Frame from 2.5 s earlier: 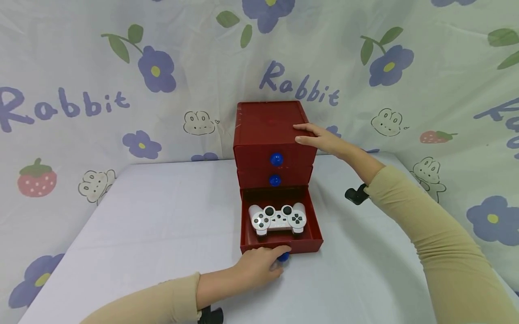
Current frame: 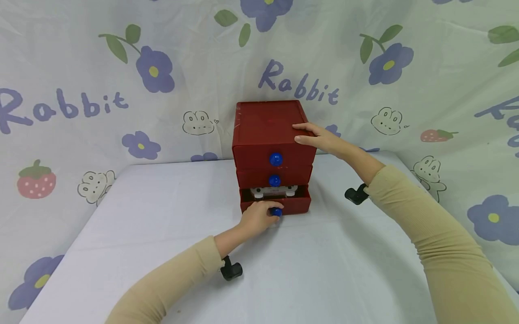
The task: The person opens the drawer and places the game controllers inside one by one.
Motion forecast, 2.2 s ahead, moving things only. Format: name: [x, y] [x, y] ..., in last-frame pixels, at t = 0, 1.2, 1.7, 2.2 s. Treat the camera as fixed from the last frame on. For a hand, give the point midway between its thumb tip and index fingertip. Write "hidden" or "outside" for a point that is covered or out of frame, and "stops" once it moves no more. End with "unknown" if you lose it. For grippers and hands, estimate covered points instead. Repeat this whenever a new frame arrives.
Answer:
red drawer with blue knob: [276, 203] [274, 193] stops
left hand: [273, 215] [270, 199] stops

